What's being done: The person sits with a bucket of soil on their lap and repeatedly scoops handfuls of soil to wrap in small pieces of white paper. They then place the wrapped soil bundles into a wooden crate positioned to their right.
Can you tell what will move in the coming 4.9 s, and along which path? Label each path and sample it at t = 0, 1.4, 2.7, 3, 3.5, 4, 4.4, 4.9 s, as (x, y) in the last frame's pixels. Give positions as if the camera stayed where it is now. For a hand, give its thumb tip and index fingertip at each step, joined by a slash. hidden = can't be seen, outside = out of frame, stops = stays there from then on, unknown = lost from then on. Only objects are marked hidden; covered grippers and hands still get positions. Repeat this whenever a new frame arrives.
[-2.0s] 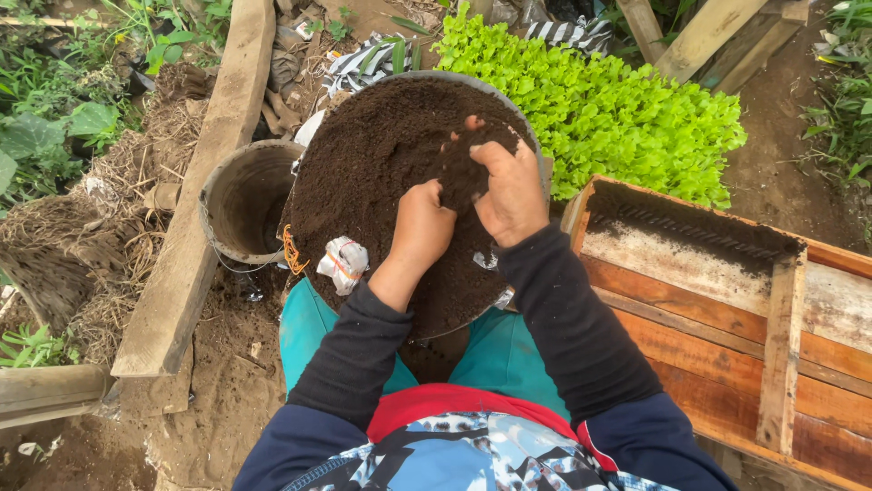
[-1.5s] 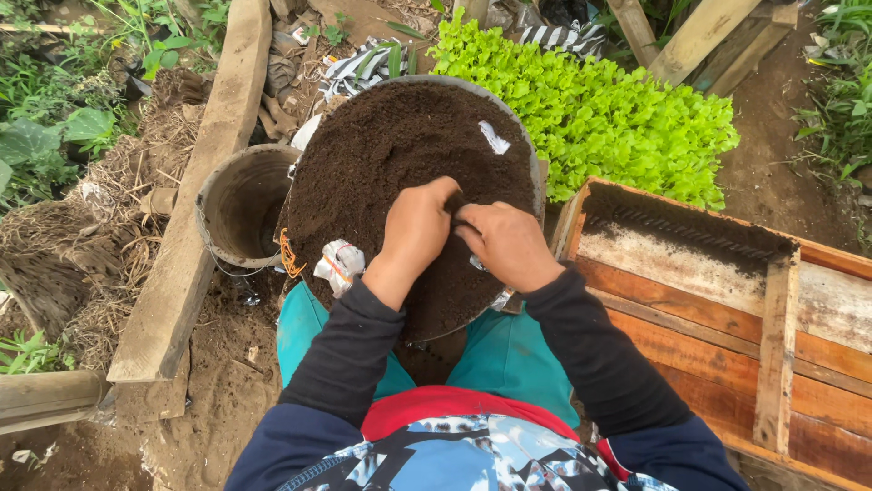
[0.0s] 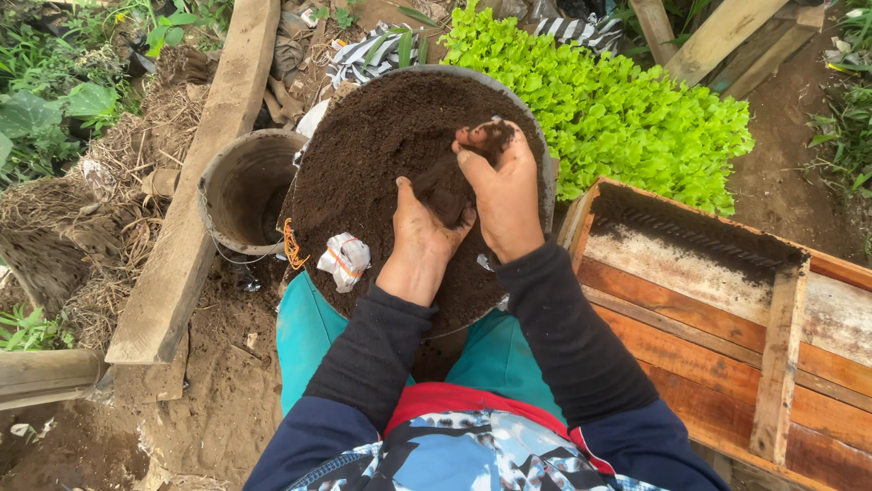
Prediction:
small clear plastic bag: (447, 202) (612, 221) hidden hidden hidden hidden hidden hidden
small clear plastic bag: (485, 261) (485, 261) (468, 203) (443, 203) (456, 220) (409, 198) (444, 205) (451, 198)
left hand: (400, 173)/(440, 177) (470, 216)/(465, 222) (456, 216)/(459, 206) (449, 211)/(451, 224) (446, 218)/(452, 208) (382, 172)/(400, 171) (439, 210)/(450, 202) (447, 218)/(469, 203)
right hand: (459, 151)/(472, 136) (614, 221)/(617, 217) (465, 183)/(469, 177) (452, 224)/(452, 210) (454, 239)/(453, 235) (414, 194)/(425, 172) (465, 124)/(472, 114) (487, 199)/(466, 190)

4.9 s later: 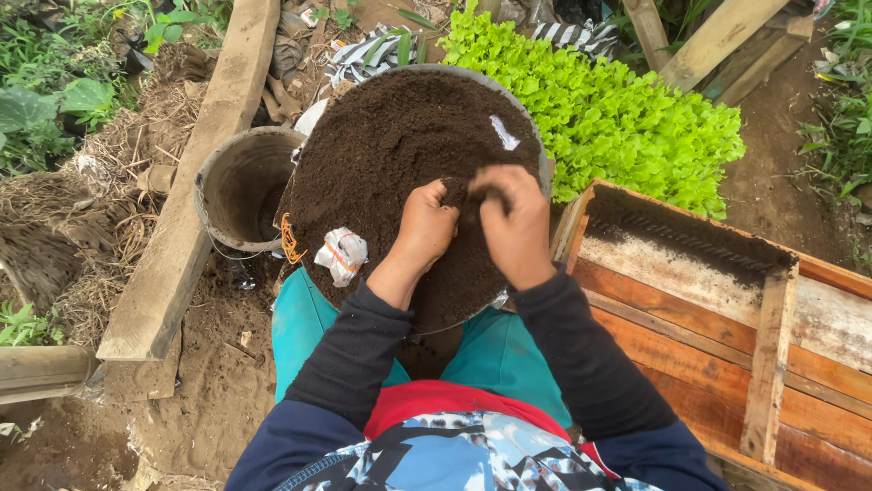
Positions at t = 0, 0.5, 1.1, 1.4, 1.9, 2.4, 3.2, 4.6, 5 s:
small clear plastic bag: (454, 194) (443, 201) (436, 200) (444, 205) (449, 191) (641, 200) (621, 226) hidden hidden
small clear plastic bag: hidden hidden hidden hidden hidden hidden hidden (466, 212) (447, 209)
left hand: (451, 213)/(472, 198) (421, 161)/(451, 183) (396, 163)/(433, 178) (396, 179)/(438, 187) (393, 164)/(436, 173) (445, 178)/(446, 188) (462, 182)/(453, 194) (459, 219)/(461, 223) (438, 201)/(453, 221)
right hand: (491, 192)/(471, 182) (465, 211)/(466, 171) (473, 132)/(482, 115) (463, 142)/(481, 114) (447, 197)/(463, 179) (645, 199)/(660, 194) (622, 219)/(628, 222) (495, 191)/(489, 188) (468, 219)/(460, 210)

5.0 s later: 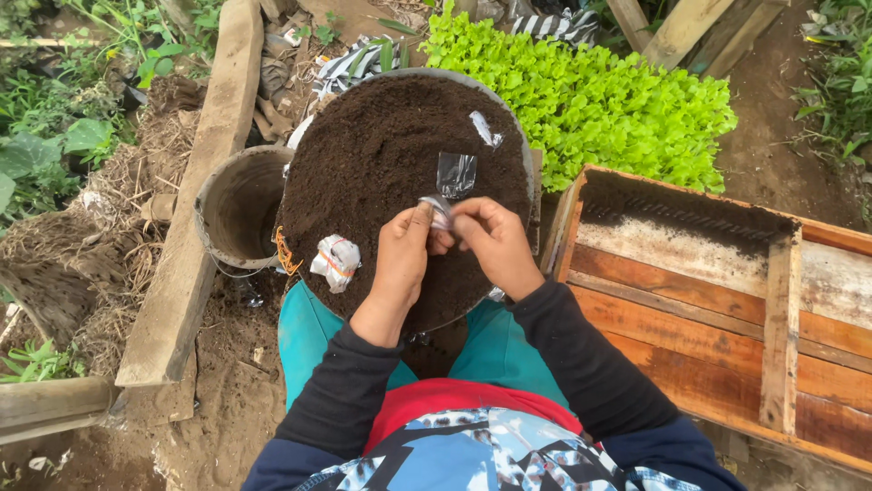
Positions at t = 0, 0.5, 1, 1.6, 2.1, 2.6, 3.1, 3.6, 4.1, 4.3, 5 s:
small clear plastic bag: (437, 213) (416, 209) (397, 204) (437, 205) (445, 205) (406, 198) (435, 210) (458, 188) (657, 196) (644, 209) hidden
left hand: (428, 206)/(444, 223) (401, 193)/(407, 183) (388, 185)/(397, 176) (439, 205)/(451, 209) (423, 180)/(425, 170) (379, 157)/(396, 177) (385, 187)/(423, 191) (396, 167)/(439, 171) (436, 183)/(446, 195) (456, 177)/(446, 193) (442, 183)/(445, 191)
right hand: (458, 220)/(450, 212) (389, 265)/(395, 233) (417, 194)/(417, 178) (452, 167)/(454, 139) (458, 221)/(452, 207) (409, 215)/(405, 192) (437, 138)/(452, 120) (463, 194)/(472, 170) (656, 193)/(667, 192) (642, 209)/(649, 209) (607, 158)/(608, 151)

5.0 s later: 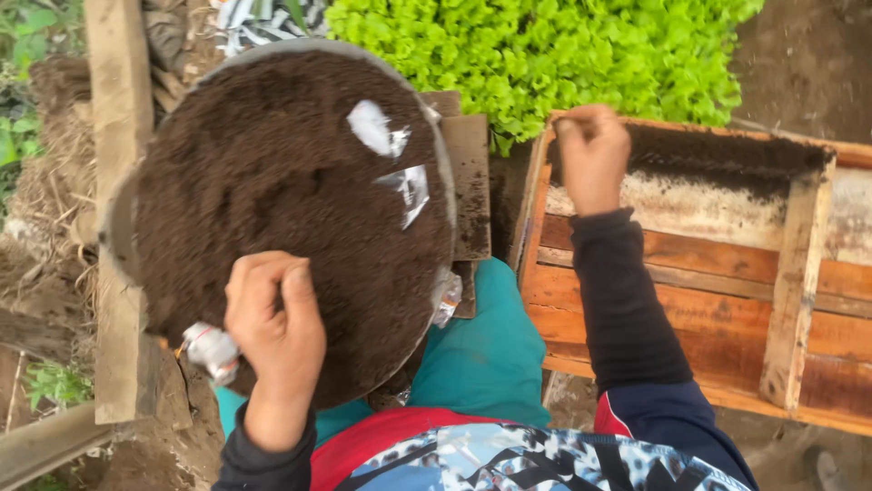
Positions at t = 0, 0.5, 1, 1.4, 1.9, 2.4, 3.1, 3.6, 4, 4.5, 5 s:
small clear plastic bag: (407, 191) (379, 219) (350, 248) (317, 260) (296, 243) (294, 261) (346, 220) (313, 249) (298, 232) (333, 229) (331, 214)
left hand: (296, 264)/(305, 271) (215, 319)/(235, 324) (321, 283)/(329, 279) (286, 261)/(309, 277) (233, 269)/(229, 259) (239, 271)/(238, 246) (332, 254)/(346, 234) (252, 223)/(301, 242) (224, 204)/(258, 230) (257, 226)/(310, 219) (244, 209)/(310, 197)
right hand: (565, 125)/(565, 116) (331, 254)/(334, 211) (317, 265)/(321, 252) (297, 313)/(292, 277) (330, 321)/(289, 286) (276, 217)/(278, 185) (306, 259)/(286, 233) (296, 307)/(270, 269) (306, 246)/(289, 219) (256, 194)/(265, 159) (307, 252)/(318, 228)

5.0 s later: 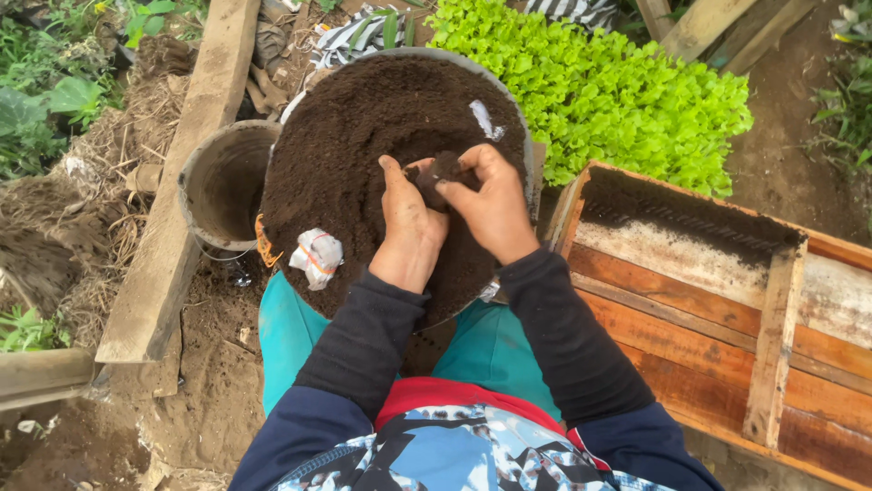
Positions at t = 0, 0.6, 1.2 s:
small clear plastic bag: (439, 179) (666, 208) (640, 212)
left hand: (380, 156)/(431, 160) (453, 176)/(444, 196) (456, 174)/(448, 192)
right hand: (442, 185)/(457, 168) (667, 204)/(675, 207) (640, 214)/(641, 209)

